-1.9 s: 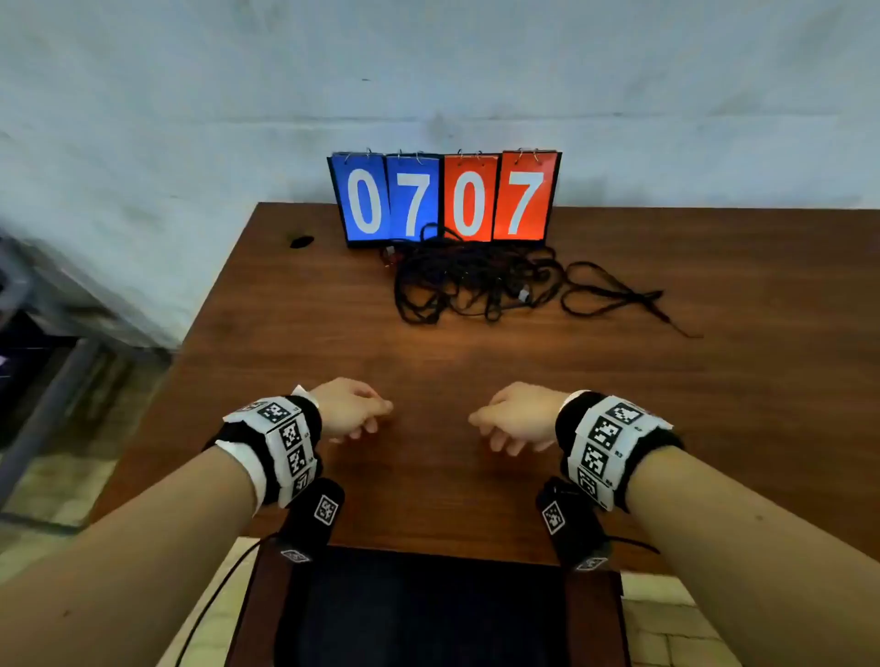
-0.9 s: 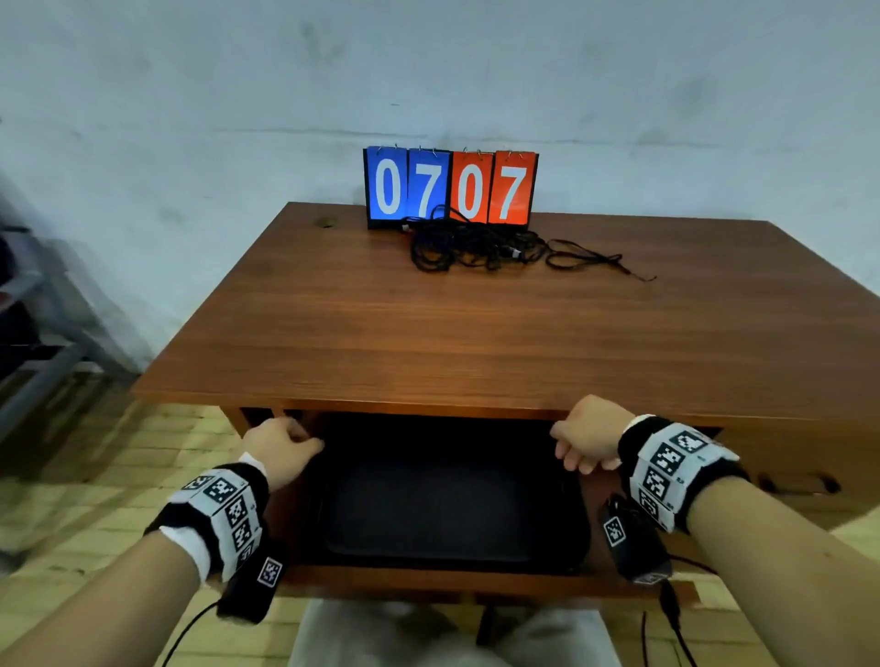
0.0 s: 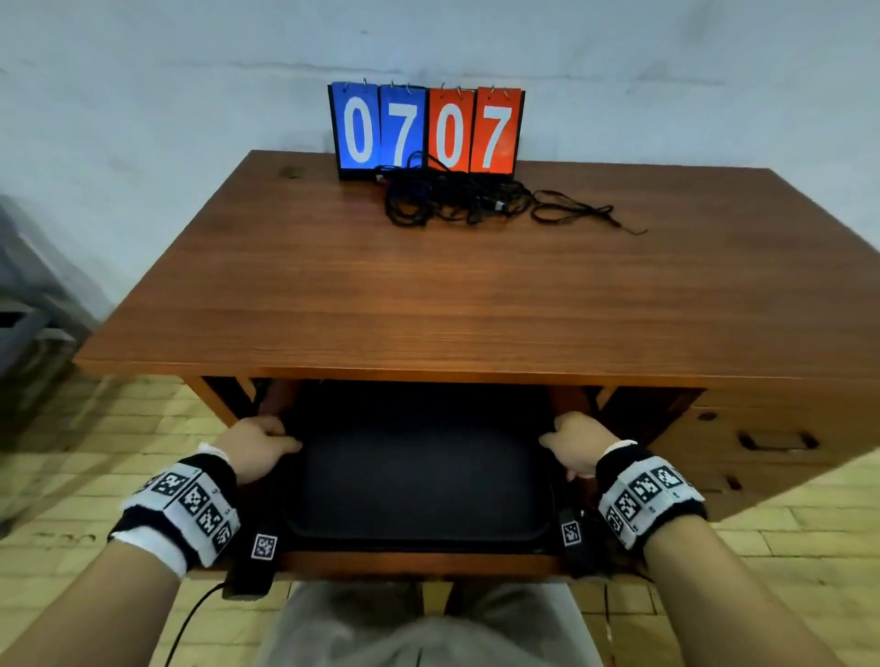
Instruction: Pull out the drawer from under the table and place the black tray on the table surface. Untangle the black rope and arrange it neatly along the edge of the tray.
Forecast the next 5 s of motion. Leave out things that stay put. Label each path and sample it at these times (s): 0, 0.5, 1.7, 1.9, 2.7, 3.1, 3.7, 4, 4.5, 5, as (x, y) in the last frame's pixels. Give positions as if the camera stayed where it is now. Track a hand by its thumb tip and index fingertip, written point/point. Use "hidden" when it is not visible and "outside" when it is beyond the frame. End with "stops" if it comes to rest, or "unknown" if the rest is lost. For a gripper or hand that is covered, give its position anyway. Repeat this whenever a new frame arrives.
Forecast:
black plastic tray: (419, 474) (416, 487) (427, 333) (429, 290) (442, 316) stops
black rope lanyard: hidden hidden hidden hidden hidden hidden hidden hidden (421, 210) (445, 170)
left hand: (299, 441)/(288, 444) (272, 476)/(254, 485) (297, 301)/(275, 318) (317, 257)/(308, 277) (338, 215)/(329, 235) (389, 119)/(383, 145) (430, 159)/(425, 170) (427, 139)/(420, 149) (419, 206)/(420, 210) (429, 158)/(445, 155)
right hand: (547, 438)/(554, 450) (555, 462)/(572, 475) (572, 337)/(576, 347) (556, 285)/(556, 293) (551, 224)/(571, 243) (478, 170)/(488, 184) (462, 138)/(466, 149) (453, 163)/(459, 167) (431, 193)/(436, 201) (453, 153)/(448, 153)

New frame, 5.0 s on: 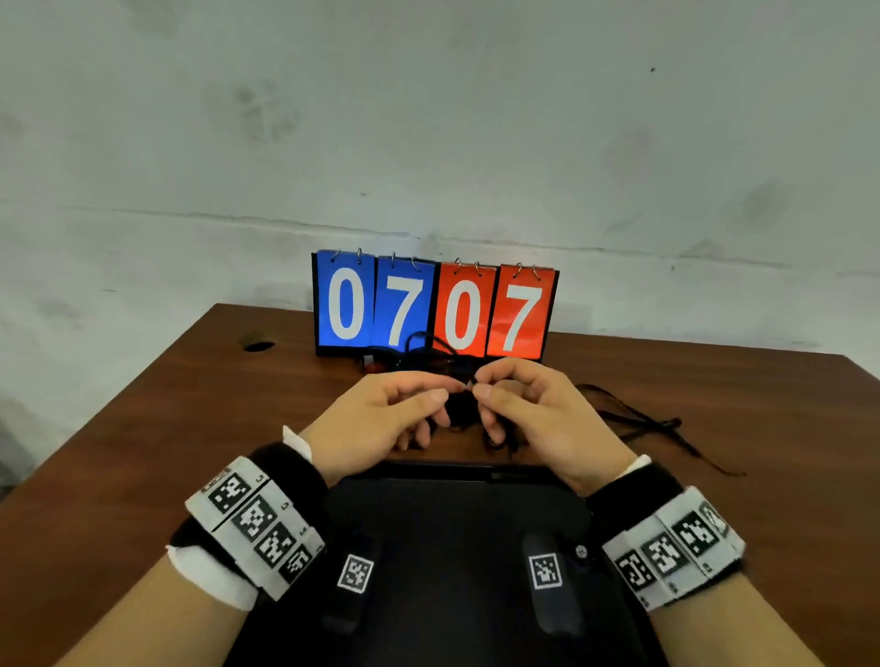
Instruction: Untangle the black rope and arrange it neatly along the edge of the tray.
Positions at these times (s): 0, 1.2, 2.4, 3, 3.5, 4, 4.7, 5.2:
black rope lanyard: (463, 410) (449, 467) (475, 454) (495, 395) (458, 500) (442, 499) (422, 420) (450, 481)
left hand: (439, 392)/(464, 383) (444, 435)/(465, 458) (436, 413)/(442, 429) (375, 375)/(392, 387) (475, 489)/(489, 445) (368, 361)/(381, 375) (236, 357)/(253, 372) (313, 429)/(319, 429)
right hand: (477, 386)/(471, 387) (500, 426)/(470, 370) (530, 410)/(515, 418) (637, 366)/(615, 376) (468, 468)/(474, 499) (522, 416)/(538, 471) (566, 401)/(559, 412) (582, 465)/(568, 477)

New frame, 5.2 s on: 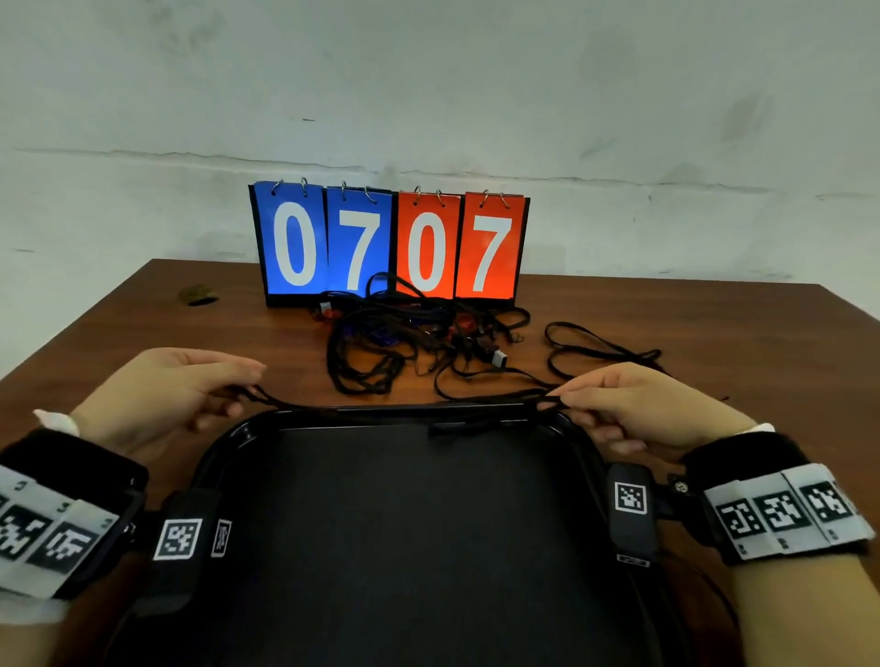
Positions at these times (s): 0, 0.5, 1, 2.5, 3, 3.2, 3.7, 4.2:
black rope lanyard: (406, 410) (400, 432) (395, 442) (397, 455) stops
black rope lanyard: hidden hidden hidden hidden (468, 378) (469, 380) (506, 308) (395, 347)
left hand: (257, 376)/(265, 377) (263, 414)/(263, 423) (223, 436)/(219, 436) (329, 347)/(351, 354) (379, 412)/(402, 418) (381, 415)/(402, 423) (386, 414)/(407, 423) (348, 346)/(384, 329)
right hand: (558, 396)/(543, 410) (573, 429)/(555, 422) (560, 432)/(573, 437) (449, 408)/(444, 427) (519, 422)/(499, 390) (519, 413)/(517, 396) (502, 282)/(513, 306) (396, 346)/(400, 367)

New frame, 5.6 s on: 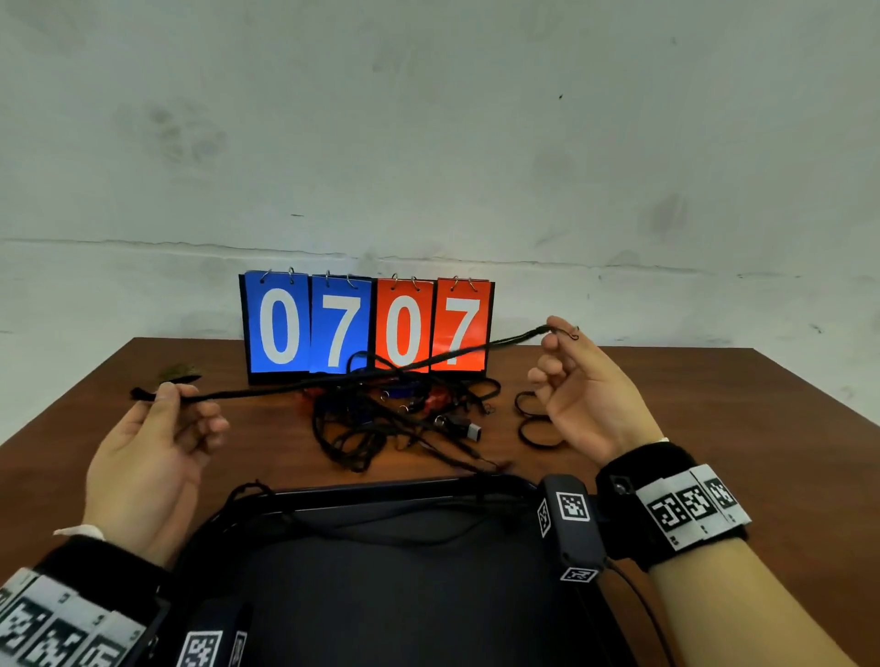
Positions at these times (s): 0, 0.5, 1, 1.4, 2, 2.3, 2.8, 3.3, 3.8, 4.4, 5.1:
black rope lanyard: (364, 374) (345, 482) (317, 410) (370, 472) (387, 512) (383, 514) (401, 516) (380, 510) (385, 506) (364, 513) hidden
black rope lanyard: hidden hidden hidden hidden hidden hidden hidden hidden (411, 433) (402, 430) (344, 429)
left hand: (166, 382)/(193, 391) (222, 381)/(248, 390) (221, 381)/(244, 389) (244, 425)/(256, 452) (274, 470)/(264, 460) (255, 486)/(251, 487) (304, 460)/(310, 455) (260, 483)/(231, 467) (285, 461)/(291, 455) (232, 479)/(213, 464) (301, 452)/(322, 396)
right hand: (557, 331)/(547, 322) (456, 423)/(445, 415) (348, 443)/(354, 469) (499, 485)/(490, 501) (504, 516)/(506, 514) (500, 509)/(506, 514) (497, 469)/(506, 485) (478, 461)/(470, 470) (475, 422)/(454, 412) (437, 417)/(411, 412) (385, 423)/(350, 403)

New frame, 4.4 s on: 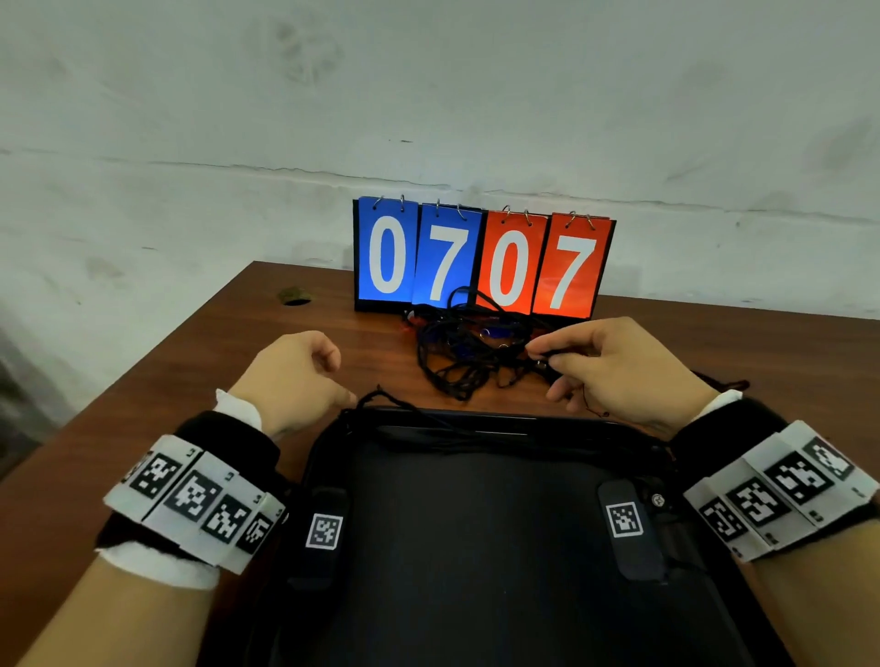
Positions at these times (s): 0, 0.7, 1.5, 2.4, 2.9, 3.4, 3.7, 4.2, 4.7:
black rope lanyard: (516, 363) (472, 350) (506, 341) (502, 438) (492, 441) (507, 441) stops
black rope lanyard: (722, 384) (722, 384) (722, 384) (722, 384) (722, 384) (722, 384) (722, 384) (722, 384) (708, 341)
left hand: (355, 390)/(339, 373) (432, 366)/(454, 314) (405, 316)/(399, 351) (389, 394)/(362, 423) (373, 371)/(359, 386) (427, 368)/(420, 376) (432, 370)/(428, 375) (447, 392)/(441, 392) (445, 363)/(444, 369)
right hand: (556, 353)/(528, 346) (517, 347)/(481, 325) (630, 338)/(617, 325) (634, 418)/(645, 424) (624, 431)/(635, 432) (629, 387)/(633, 409) (664, 362)/(650, 385) (666, 404)/(641, 391) (686, 367)/(658, 311)

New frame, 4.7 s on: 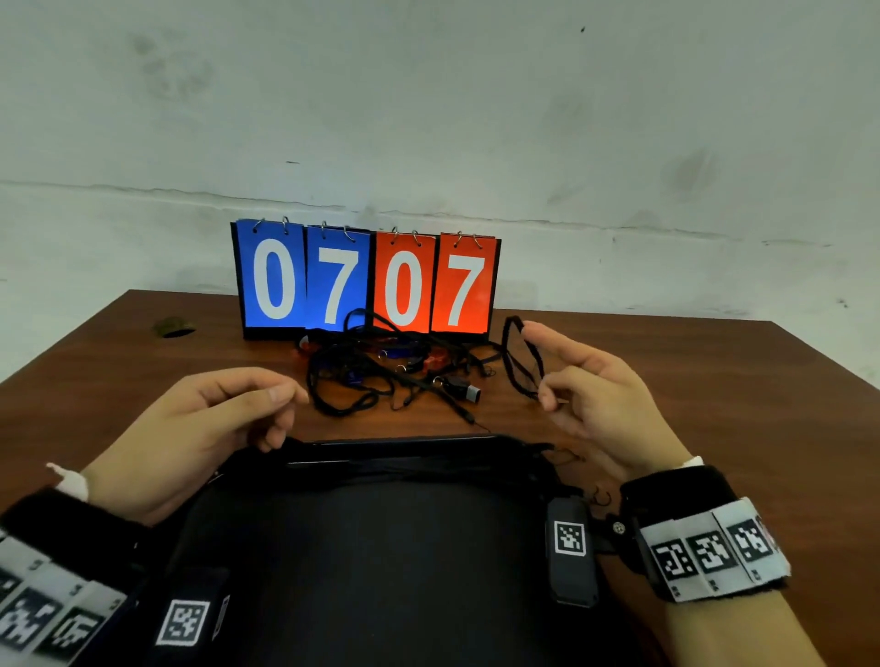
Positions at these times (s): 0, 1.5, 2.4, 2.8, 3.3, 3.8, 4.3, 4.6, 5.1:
black rope lanyard: (523, 360) (374, 520) (356, 435) (362, 426) (352, 477) (358, 445) (345, 397) (368, 423) (381, 493)
left hand: (280, 399)/(307, 400) (351, 542)/(374, 531) (289, 377)/(291, 390) (310, 396)/(325, 369) (364, 508)/(397, 450) (360, 483)/(360, 485) (192, 320)/(162, 365) (208, 353)/(221, 366) (249, 397)/(238, 410)
right hand: (552, 378)/(525, 326) (394, 511)/(372, 504) (444, 401)/(450, 423) (488, 363)/(471, 386) (390, 471)/(426, 498) (451, 379)/(473, 444) (543, 349)/(515, 374) (554, 401)/(555, 444) (518, 424)/(545, 436)

